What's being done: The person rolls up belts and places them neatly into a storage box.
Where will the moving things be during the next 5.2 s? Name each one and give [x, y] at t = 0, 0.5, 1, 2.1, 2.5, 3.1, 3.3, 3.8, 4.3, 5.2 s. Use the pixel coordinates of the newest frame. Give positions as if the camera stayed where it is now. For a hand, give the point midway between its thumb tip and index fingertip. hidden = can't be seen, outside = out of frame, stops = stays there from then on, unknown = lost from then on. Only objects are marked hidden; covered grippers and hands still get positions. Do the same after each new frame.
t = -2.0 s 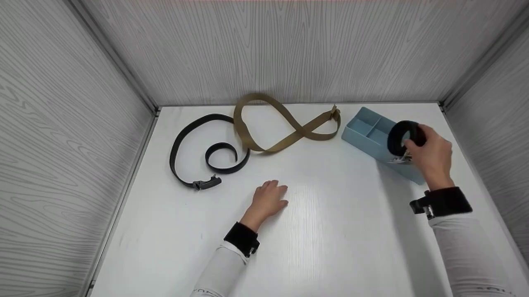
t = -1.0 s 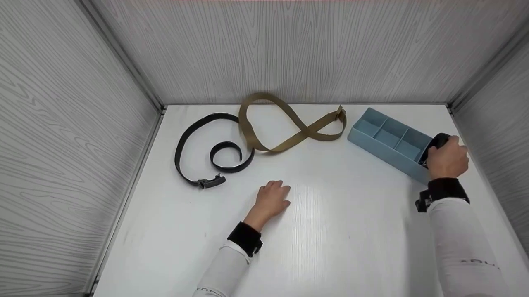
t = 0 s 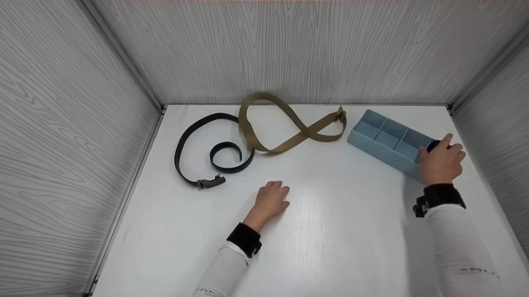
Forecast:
khaki canvas belt: [269, 97] [269, 97] [267, 99] [256, 121] [256, 122] [255, 122] [255, 122] [255, 122] [255, 123] [254, 136]
left hand: [284, 192] [277, 170] [272, 158] [273, 204] [275, 200] [283, 172] [283, 182] [268, 190] [287, 210] [285, 193]
right hand: [430, 137] [345, 164] [328, 186] [333, 180] [343, 181] [356, 180] [363, 187] [356, 188] [325, 195] [311, 195]

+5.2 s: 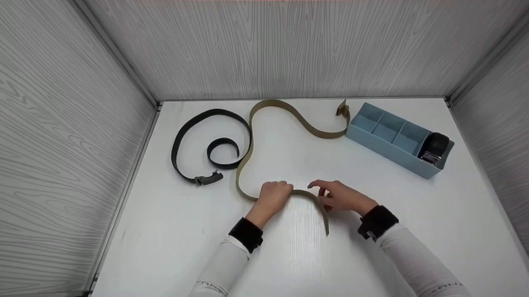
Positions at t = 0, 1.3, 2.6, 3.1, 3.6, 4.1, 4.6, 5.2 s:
khaki canvas belt: [251, 132] [302, 144] [302, 152] [312, 153] [314, 152] [334, 164] [344, 165] [344, 166]
left hand: [283, 188] [271, 192] [267, 176] [270, 182] [261, 185] [250, 180] [251, 170] [257, 171]
right hand: [309, 190] [337, 190] [332, 190] [341, 185] [344, 185] [359, 202] [354, 200] [310, 199]

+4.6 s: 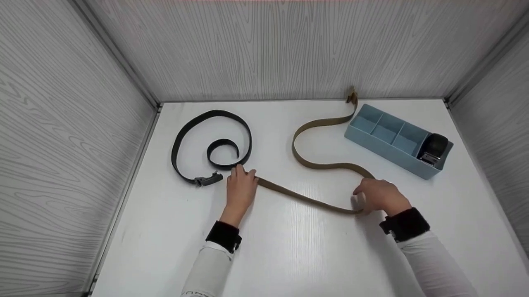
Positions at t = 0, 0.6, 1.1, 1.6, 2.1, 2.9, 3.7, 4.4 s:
khaki canvas belt: [344, 166] [343, 166] [339, 148] [322, 140] [317, 139] [314, 140] stops
left hand: [251, 171] [257, 172] [279, 189] [280, 186] [284, 189] [286, 191] [294, 209] [294, 206]
right hand: [354, 201] [310, 200] [302, 194] [294, 203] [296, 203] [298, 203] [298, 203] [302, 194]

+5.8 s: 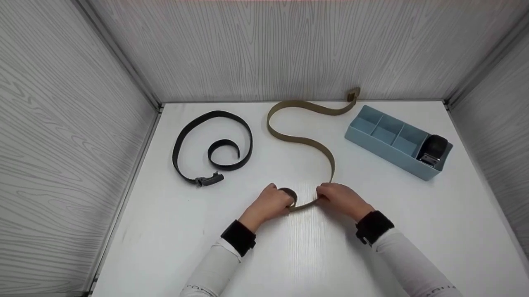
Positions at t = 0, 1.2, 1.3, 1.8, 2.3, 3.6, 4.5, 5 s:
khaki canvas belt: [317, 145] [315, 149] [315, 151] [314, 157] [310, 165] [310, 172] [308, 179] [307, 182]
right hand: [315, 196] [302, 201] [301, 203] stops

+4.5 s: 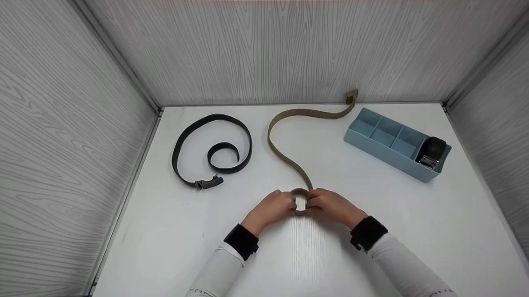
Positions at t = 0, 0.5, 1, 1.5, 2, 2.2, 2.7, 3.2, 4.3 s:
khaki canvas belt: [308, 181] [307, 184] [309, 187] [308, 188] [306, 191] [305, 191] [316, 210] [317, 222] [302, 207]
left hand: [290, 208] [289, 211] [289, 214] [289, 213] [290, 213] [286, 213] [277, 210] [275, 209] [290, 211]
right hand: [303, 208] [304, 207] [303, 210] [303, 210] [301, 210] [300, 206] [320, 203] [328, 216] [304, 206]

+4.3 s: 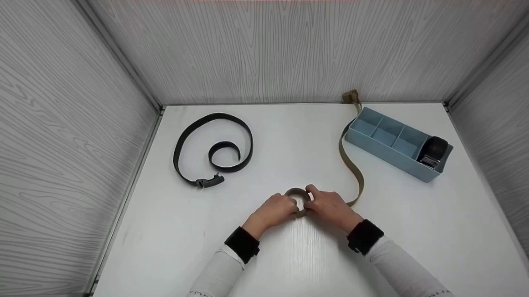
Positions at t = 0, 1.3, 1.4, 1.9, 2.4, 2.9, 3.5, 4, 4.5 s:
right hand: [304, 205] [343, 184] [340, 188] [327, 203] [316, 200] [302, 205] stops

